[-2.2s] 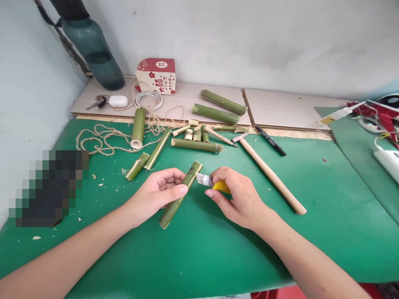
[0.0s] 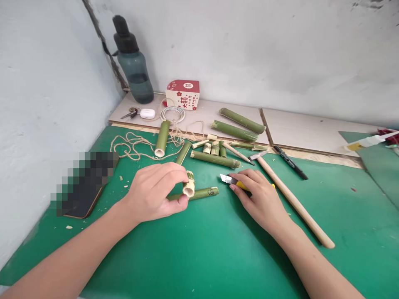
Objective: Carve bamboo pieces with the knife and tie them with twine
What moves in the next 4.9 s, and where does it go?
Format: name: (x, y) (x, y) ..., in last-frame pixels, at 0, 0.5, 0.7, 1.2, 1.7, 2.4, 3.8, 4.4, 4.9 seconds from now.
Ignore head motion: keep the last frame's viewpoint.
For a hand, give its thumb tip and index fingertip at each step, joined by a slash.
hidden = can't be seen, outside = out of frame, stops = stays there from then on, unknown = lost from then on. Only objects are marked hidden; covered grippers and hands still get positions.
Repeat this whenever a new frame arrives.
short notched bamboo tube: (189, 184) (185, 194) (184, 193) (190, 218) (211, 240) (203, 221) (204, 227) (206, 227) (205, 230)
wooden-handled carving chisel: (238, 153) (238, 153) (238, 153) (238, 153) (238, 153) (251, 158) (261, 249) (248, 249) (243, 252)
left hand: (180, 187)/(187, 184) (188, 181)/(180, 176) (187, 179)/(182, 178) (203, 210)/(194, 200) (222, 271)/(204, 233) (224, 242)/(220, 223) (221, 245)/(206, 234) (230, 264)/(214, 232) (229, 252)/(212, 236)
right hand: (233, 184)/(228, 177) (234, 183)/(229, 174) (268, 167)/(264, 158) (257, 170)/(254, 157) (242, 174)/(240, 163) (262, 170)/(261, 166) (216, 244)/(228, 242) (212, 241)/(217, 239) (213, 235)/(212, 236)

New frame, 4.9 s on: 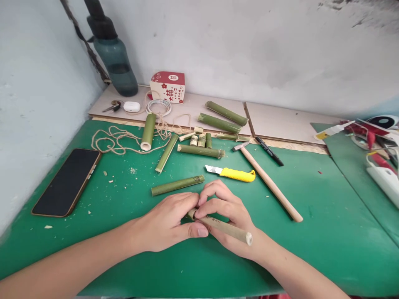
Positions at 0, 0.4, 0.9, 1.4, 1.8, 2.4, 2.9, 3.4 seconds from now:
wooden-handled carving chisel: (223, 228) (228, 222) (234, 231) (233, 232) (226, 223) (224, 220) (220, 220) (189, 160)
wooden-handled hammer: (269, 182) (269, 182) (269, 182) (269, 182) (269, 182) (269, 182) (269, 182) (261, 168)
left hand: (211, 230)/(198, 220) (212, 243)/(204, 218) (204, 234)/(202, 218) (203, 225)/(202, 217) (207, 227)/(201, 217) (206, 227)/(198, 219) (204, 221)/(192, 219) (181, 173)/(180, 194)
right hand: (198, 218)/(197, 218) (208, 225)/(201, 214) (213, 231)/(211, 221) (215, 226)/(213, 220) (208, 221)/(208, 218) (207, 221)/(210, 218) (201, 235)/(203, 218) (249, 157)/(253, 156)

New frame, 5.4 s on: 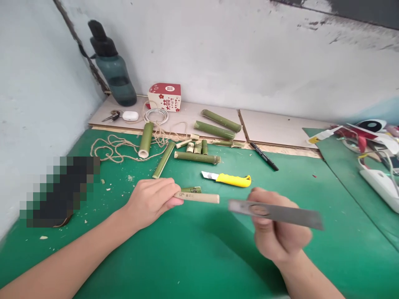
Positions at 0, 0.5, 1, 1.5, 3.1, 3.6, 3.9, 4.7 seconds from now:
wooden-handled carving chisel: (196, 198) (201, 207) (200, 197) (200, 197) (199, 200) (195, 197) (197, 200) (198, 201)
wooden-handled hammer: (269, 226) (269, 225) (270, 212) (249, 205) hidden (260, 221) (258, 222) (265, 210)
left hand: (182, 201)/(176, 199) (185, 211)/(178, 204) (185, 201)/(182, 196) (187, 202)/(180, 197) (184, 205)/(178, 201) (184, 204)/(178, 201) (186, 205)/(179, 202) (185, 208)/(179, 200)
right hand: (263, 211)/(250, 211) (257, 205)/(247, 205) (257, 201)/(252, 195) (240, 196)/(235, 200) unknown

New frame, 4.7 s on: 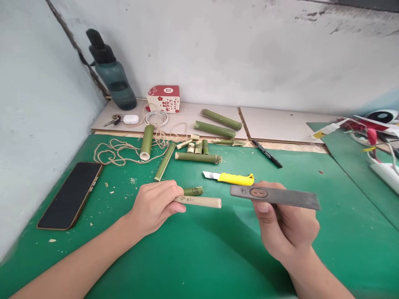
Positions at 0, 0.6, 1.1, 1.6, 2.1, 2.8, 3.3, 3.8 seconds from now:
wooden-handled carving chisel: (198, 201) (201, 209) (206, 218) (200, 212) (197, 214) (205, 214) (204, 206) (196, 187)
wooden-handled hammer: (265, 208) (280, 180) (275, 183) stops
long green bamboo tube with node: (198, 158) (198, 158) (197, 159) (224, 171) (225, 176) (207, 165) (201, 167) (201, 167)
left hand: (184, 208)/(179, 201) (186, 213)/(180, 208) (187, 220)/(182, 214) (187, 214)/(183, 211) (187, 213)/(183, 212) (191, 215)/(186, 210) (192, 208)/(185, 205) (183, 191)/(178, 192)
right hand: (255, 198)/(245, 202) (247, 163)/(244, 157) (217, 163)/(216, 159) (230, 178)/(240, 170) (228, 187)/(232, 191) (227, 167)/(233, 161) (235, 174)/(229, 167) (249, 166)/(249, 166)

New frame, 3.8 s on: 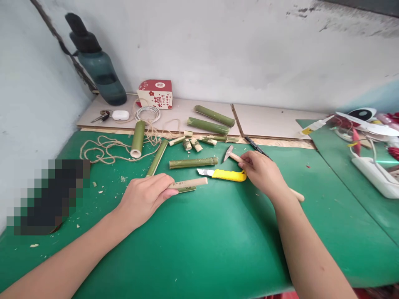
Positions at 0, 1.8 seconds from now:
wooden-handled hammer: (265, 176) (260, 200)
right hand: (242, 162)/(241, 162) (251, 188)/(242, 196)

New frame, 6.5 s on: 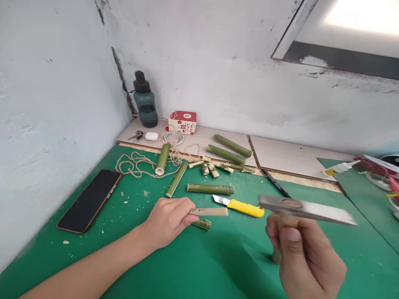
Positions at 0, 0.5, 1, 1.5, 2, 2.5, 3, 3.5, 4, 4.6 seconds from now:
wooden-handled carving chisel: (209, 212) (206, 208) (205, 209) (202, 208) (203, 215) (206, 224) (208, 227) (213, 232) (219, 242) (219, 247)
wooden-handled hammer: (284, 228) (283, 227) (290, 233) (297, 239) (277, 203) (284, 211) (282, 211) (284, 214) stops
left hand: (196, 216)/(190, 217) (195, 215)/(189, 216) (194, 213)/(188, 214) (193, 213)/(188, 216) (194, 218)/(189, 219) (198, 224)/(195, 223) (199, 228)/(196, 220) (200, 228)/(199, 221) (205, 237)/(204, 233) (206, 245)/(204, 235)

